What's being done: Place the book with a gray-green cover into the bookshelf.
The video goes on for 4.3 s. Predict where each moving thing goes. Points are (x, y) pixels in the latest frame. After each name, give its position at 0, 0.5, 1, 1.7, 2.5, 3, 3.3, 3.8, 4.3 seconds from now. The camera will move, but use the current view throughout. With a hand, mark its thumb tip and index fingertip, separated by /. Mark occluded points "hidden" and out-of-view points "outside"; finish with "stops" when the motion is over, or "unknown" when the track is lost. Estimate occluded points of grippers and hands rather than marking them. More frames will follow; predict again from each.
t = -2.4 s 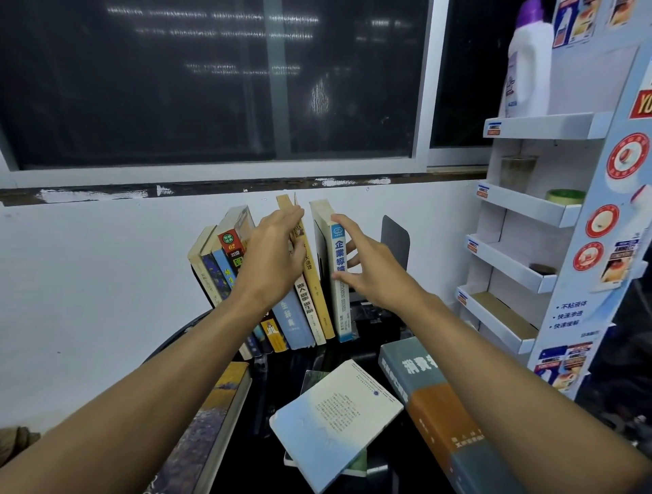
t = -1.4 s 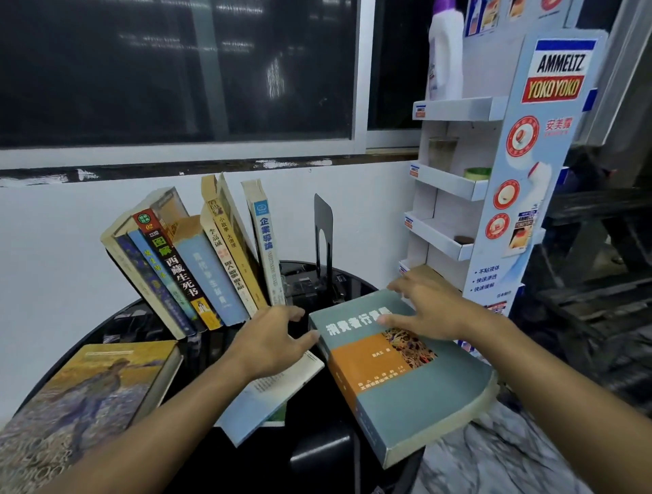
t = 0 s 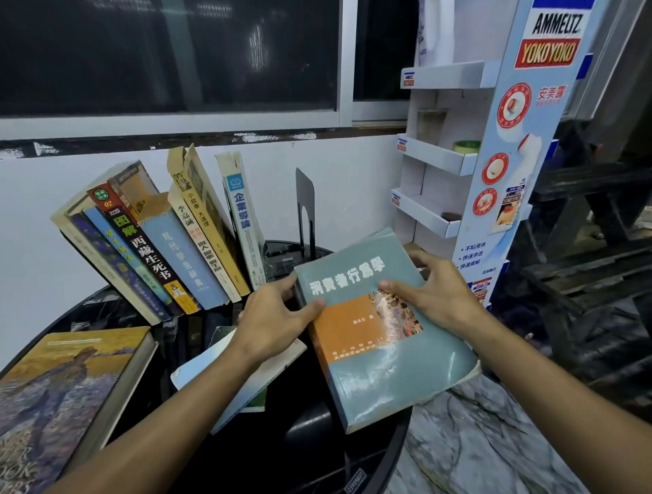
gray-green book with orange band: (382, 331) (359, 279) (356, 276) (362, 289) (374, 297) (361, 284) (332, 271) (280, 237) (261, 221)
left hand: (326, 300)/(319, 269) (308, 258)/(276, 202) (313, 280)/(276, 205) (358, 301)/(325, 233) (382, 339)/(363, 271) (272, 245)/(265, 197) (243, 209)/(236, 158) (230, 207)/(232, 172) (222, 205)/(226, 166)
right hand: (383, 284)/(392, 264) (374, 247)/(403, 207) (381, 254)/(410, 208) (334, 247)/(380, 215) (365, 233)/(405, 224) (366, 209)/(405, 211) (335, 195)/(370, 196) (280, 159)/(318, 168) (255, 146)/(289, 144)

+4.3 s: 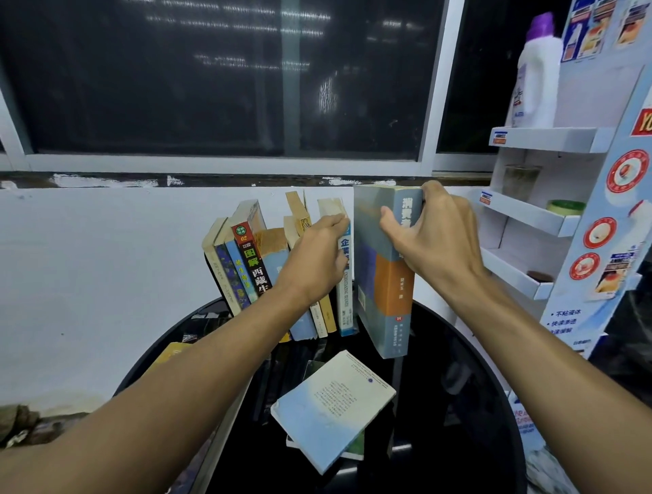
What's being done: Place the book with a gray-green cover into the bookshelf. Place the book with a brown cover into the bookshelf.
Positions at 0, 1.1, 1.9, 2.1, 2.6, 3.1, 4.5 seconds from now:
gray-green book with orange band: (384, 271) (363, 269) (362, 271) (363, 271) (347, 277) stops
brown and yellow hardcover handbook: (194, 438) (194, 438) (194, 438) (194, 438) (194, 438) (124, 472) (126, 471)
left hand: (336, 249)/(343, 214) (335, 248)/(344, 212) (338, 248)/(348, 215) (346, 251)/(348, 213) (297, 282)/(297, 243) (187, 382)/(181, 346) (150, 425)/(128, 434)
right hand: (386, 204)/(417, 205) (356, 230)/(378, 226) (360, 235)/(364, 212) (359, 242)/(363, 212) (336, 265)/(355, 219) (223, 387)/(258, 355) (179, 421)/(212, 396)

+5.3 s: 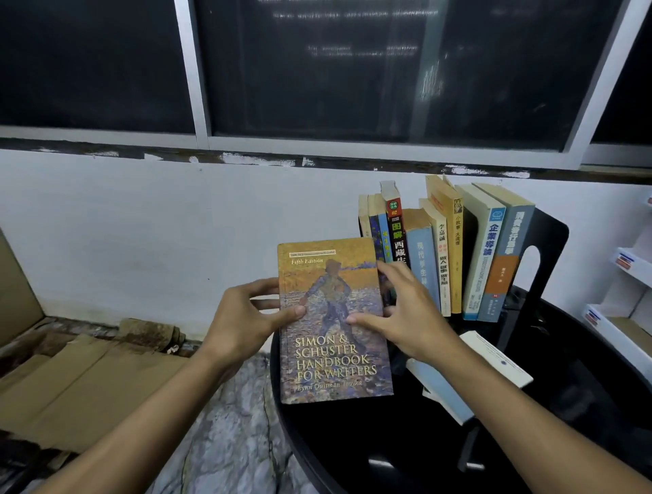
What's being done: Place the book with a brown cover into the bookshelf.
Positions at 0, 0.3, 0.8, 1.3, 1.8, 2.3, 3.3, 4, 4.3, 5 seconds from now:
brown and yellow hardcover handbook: (333, 321) (333, 305) (334, 305) (347, 313) (416, 317) (443, 310) (621, 318) (591, 291) (572, 265) (531, 258)
left hand: (305, 313)/(292, 287) (308, 314)/(294, 272) (297, 332)/(287, 280) (339, 349)/(325, 291) (446, 347)/(430, 288) (463, 330)/(449, 285) (519, 235)/(528, 197) (503, 232)/(514, 217) (500, 232)/(513, 220) (502, 231)/(518, 201)
right hand: (343, 317)/(370, 261) (348, 308)/(381, 249) (351, 307)/(392, 258) (321, 302)/(359, 264) (406, 260)/(445, 248) (458, 252)/(492, 252) outside (611, 233)/outside (588, 214)/(630, 215) (533, 231)/(559, 231)

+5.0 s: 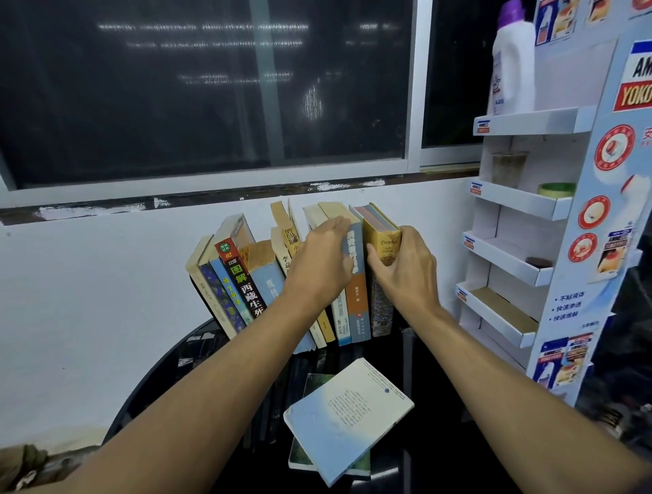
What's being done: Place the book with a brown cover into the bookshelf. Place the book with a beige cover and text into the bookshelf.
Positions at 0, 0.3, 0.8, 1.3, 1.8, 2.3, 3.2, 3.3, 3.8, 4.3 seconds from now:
beige paperback with text: (304, 295) (304, 295) (304, 295) (304, 295) (304, 295) (304, 295) (304, 295) (304, 295) (290, 280) (296, 281)
left hand: (340, 253)/(349, 219) (340, 254)/(347, 218) (338, 254)/(347, 217) (339, 256)/(353, 227) (326, 275)/(322, 234) (274, 298)/(264, 253) (271, 309)/(259, 260) stops
right hand: (371, 246)/(393, 240) (368, 248)/(389, 241) (374, 257)/(382, 224) (377, 257)/(374, 224) (367, 270)/(374, 218) (274, 289)/(268, 245) (289, 300)/(276, 256) (289, 305)/(277, 259) (278, 292)/(286, 276) (287, 277)/(298, 275)

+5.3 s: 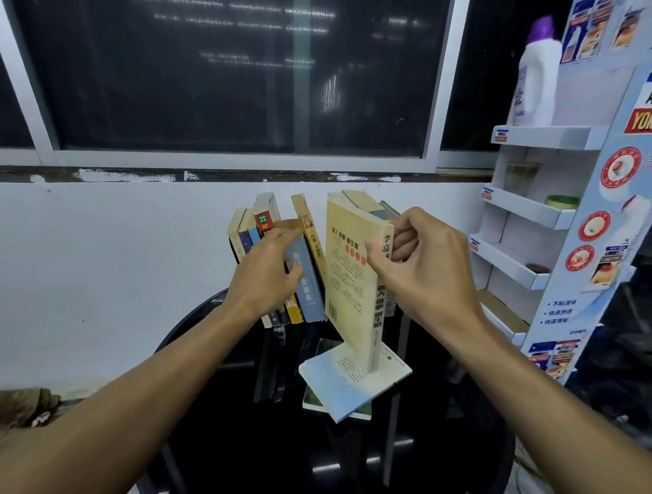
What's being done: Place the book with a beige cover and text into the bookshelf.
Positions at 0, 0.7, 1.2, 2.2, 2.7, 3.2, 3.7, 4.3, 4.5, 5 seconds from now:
beige paperback with text: (358, 283) (465, 298) (482, 291) (452, 233) (427, 225) (416, 239) (411, 252) (415, 253) (416, 253) (429, 261)
left hand: (297, 261)/(301, 226) (378, 230)/(383, 194) (387, 230)/(397, 211) (366, 232)/(373, 220) (362, 231)/(373, 220) (370, 230)/(380, 219) (373, 228)/(383, 218) (375, 229)/(387, 217) (379, 232)/(387, 218) (374, 269)/(380, 243)
right hand: (370, 240)/(391, 242) (461, 250)/(482, 254) (470, 249)/(490, 253) (440, 184)/(456, 188) (414, 188)/(430, 192) (404, 213)/(416, 216) (396, 232)/(408, 226) (406, 238)/(402, 219) (406, 239)/(402, 219) (403, 279)/(410, 259)

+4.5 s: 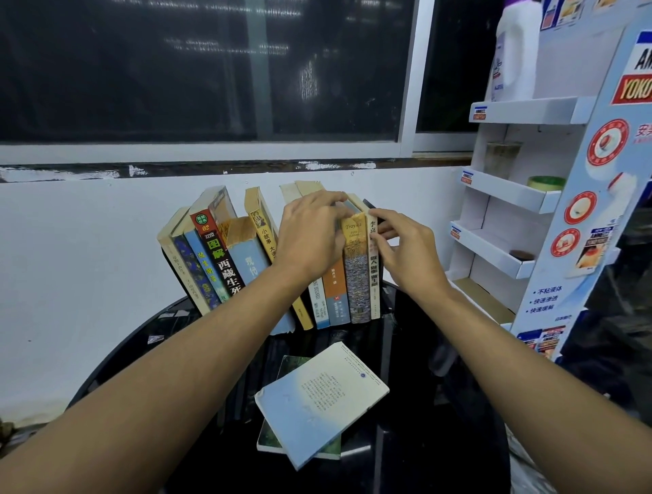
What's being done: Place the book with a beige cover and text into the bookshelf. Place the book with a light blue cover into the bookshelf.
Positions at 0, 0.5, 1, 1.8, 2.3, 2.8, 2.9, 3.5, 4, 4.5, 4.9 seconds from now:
beige paperback with text: (374, 263) (327, 227) stops
thin light blue and white book: (321, 402) (321, 402) (326, 400) (321, 398) (317, 336) (306, 292) (306, 287) (292, 278) (283, 268) (277, 250) (283, 254)
left hand: (344, 227)/(353, 211) (337, 275)/(344, 242) (312, 399)/(298, 342) (306, 419)/(284, 390) (295, 353)/(272, 305) (276, 256)/(258, 197) (278, 252)/(262, 192) (271, 257)/(258, 199) (263, 257)/(253, 200) stops
right hand: (377, 235)/(371, 211) (373, 283)/(381, 258) (355, 414)/(381, 360) (344, 411)/(375, 388) (335, 308)/(347, 296) (318, 259)/(329, 247) (315, 254)/(325, 239) (301, 242)/(308, 229) (287, 231)/(293, 219) (281, 216)/(286, 204) (290, 237)/(297, 231)

